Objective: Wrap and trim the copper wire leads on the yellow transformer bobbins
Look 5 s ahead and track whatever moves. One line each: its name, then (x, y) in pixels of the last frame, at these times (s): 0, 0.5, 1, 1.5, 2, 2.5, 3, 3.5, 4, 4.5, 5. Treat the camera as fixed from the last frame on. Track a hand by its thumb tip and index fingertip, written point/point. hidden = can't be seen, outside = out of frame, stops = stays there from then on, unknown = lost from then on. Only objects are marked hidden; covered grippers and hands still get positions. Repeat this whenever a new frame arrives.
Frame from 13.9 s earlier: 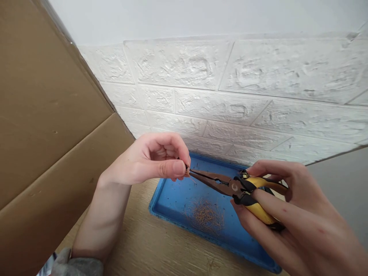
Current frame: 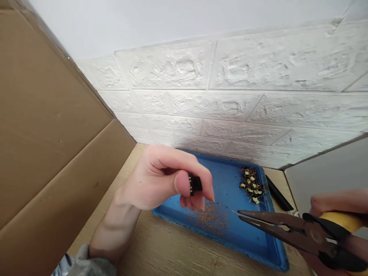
long-nose pliers with yellow and black handles: hidden hidden (313, 183) (302, 174) (305, 172) (279, 166) (286, 168) (288, 167) (285, 164) (283, 164) (304, 162)
small yellow and black transformer bobbin: (195, 184) (205, 190) (224, 182) (227, 179) (229, 181) (227, 182) (230, 185) (232, 184) (233, 184) (233, 186) (221, 175)
left hand: (210, 172)/(221, 215) (217, 189)/(224, 207) (237, 166)/(245, 180) (247, 162)/(234, 178) (259, 166)/(233, 181) (259, 167)/(221, 187) (250, 166)/(215, 186) (238, 168)/(220, 180) (239, 180)/(238, 174) (259, 201)/(244, 181) (235, 172)/(220, 169)

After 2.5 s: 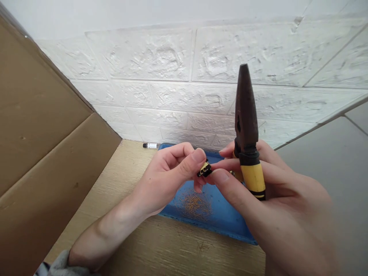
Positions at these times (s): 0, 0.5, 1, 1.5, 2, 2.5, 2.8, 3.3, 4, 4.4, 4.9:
long-nose pliers with yellow and black handles: (247, 149) (252, 150) (253, 149) (253, 148) (250, 147) (266, 144) (354, 125) outside hidden outside outside
small yellow and black transformer bobbin: (204, 168) (206, 169) (206, 168) (209, 168) (210, 171) (202, 164) (187, 160) (175, 157) (168, 156) stops
left hand: (229, 150)/(199, 173) (221, 149)/(194, 172) (210, 151)/(199, 167) (212, 164)/(213, 158) (227, 180)/(216, 164) (212, 159)/(200, 157) (177, 152)/(174, 155) (172, 158)/(170, 152) (235, 184)/(234, 174) (241, 184)/(242, 178) (255, 181)/(257, 171)
right hand: (207, 168)/(207, 179) (206, 170)/(208, 178) (209, 168)/(208, 177) (206, 160)/(207, 165) (215, 160)/(208, 176) (227, 155)/(223, 167) (286, 144)/(286, 154) (303, 142)/(296, 155) (328, 157)/(306, 158) (309, 163)/(294, 169) (273, 166)/(270, 180)

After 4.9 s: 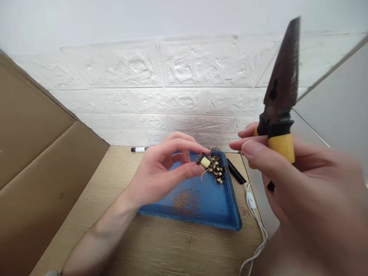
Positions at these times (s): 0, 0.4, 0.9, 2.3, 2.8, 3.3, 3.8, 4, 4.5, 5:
long-nose pliers with yellow and black handles: (277, 119) (215, 139) (221, 130) (225, 136) (234, 149) (233, 143) (223, 148) (222, 148) (221, 149) (222, 143)
small yellow and black transformer bobbin: (205, 162) (187, 168) (191, 158) (185, 172) (184, 192) (184, 184) (189, 181) (188, 181) (188, 182) (188, 187)
left hand: (211, 166)/(212, 158) (194, 171)/(199, 158) (186, 150)/(191, 141) (200, 172)/(193, 173) (194, 184)/(200, 188) (196, 177)/(195, 182) (197, 179)/(200, 178) (196, 179)/(199, 178) (197, 184)/(190, 185) (199, 186)/(189, 191)
right hand: (220, 151)/(226, 164) (188, 159)/(186, 169) (188, 155)/(186, 155) (190, 163)/(195, 171) (170, 167)/(181, 162) (191, 177)/(191, 180) (189, 176)/(189, 174) (182, 167)/(186, 155) (193, 174)/(188, 179) (187, 184)/(185, 179)

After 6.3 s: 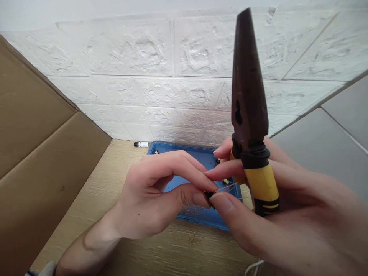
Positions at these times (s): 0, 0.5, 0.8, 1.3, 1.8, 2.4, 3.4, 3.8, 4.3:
long-nose pliers with yellow and black handles: (251, 148) (244, 149) (254, 144) (272, 167) (252, 154) (252, 143) (263, 143) (277, 150) (268, 141)
small yellow and black transformer bobbin: (210, 197) (209, 199) (210, 195) (216, 204) (213, 198) (209, 194) (208, 191) (212, 188) (213, 197)
left hand: (226, 206)/(221, 205) (217, 198)/(219, 202) (208, 189)/(223, 195) (208, 193)/(231, 208) (218, 204)/(208, 200) (214, 187)/(208, 183) (220, 184)/(209, 180) (225, 175)/(211, 181) unknown
right hand: (203, 182)/(203, 183) (195, 175)/(193, 172) (197, 179)/(198, 172) (218, 189)/(227, 204) (218, 180)/(219, 197) (226, 180)/(232, 202) (213, 184)/(228, 202) (179, 187)/(197, 176) (181, 187)/(199, 172)

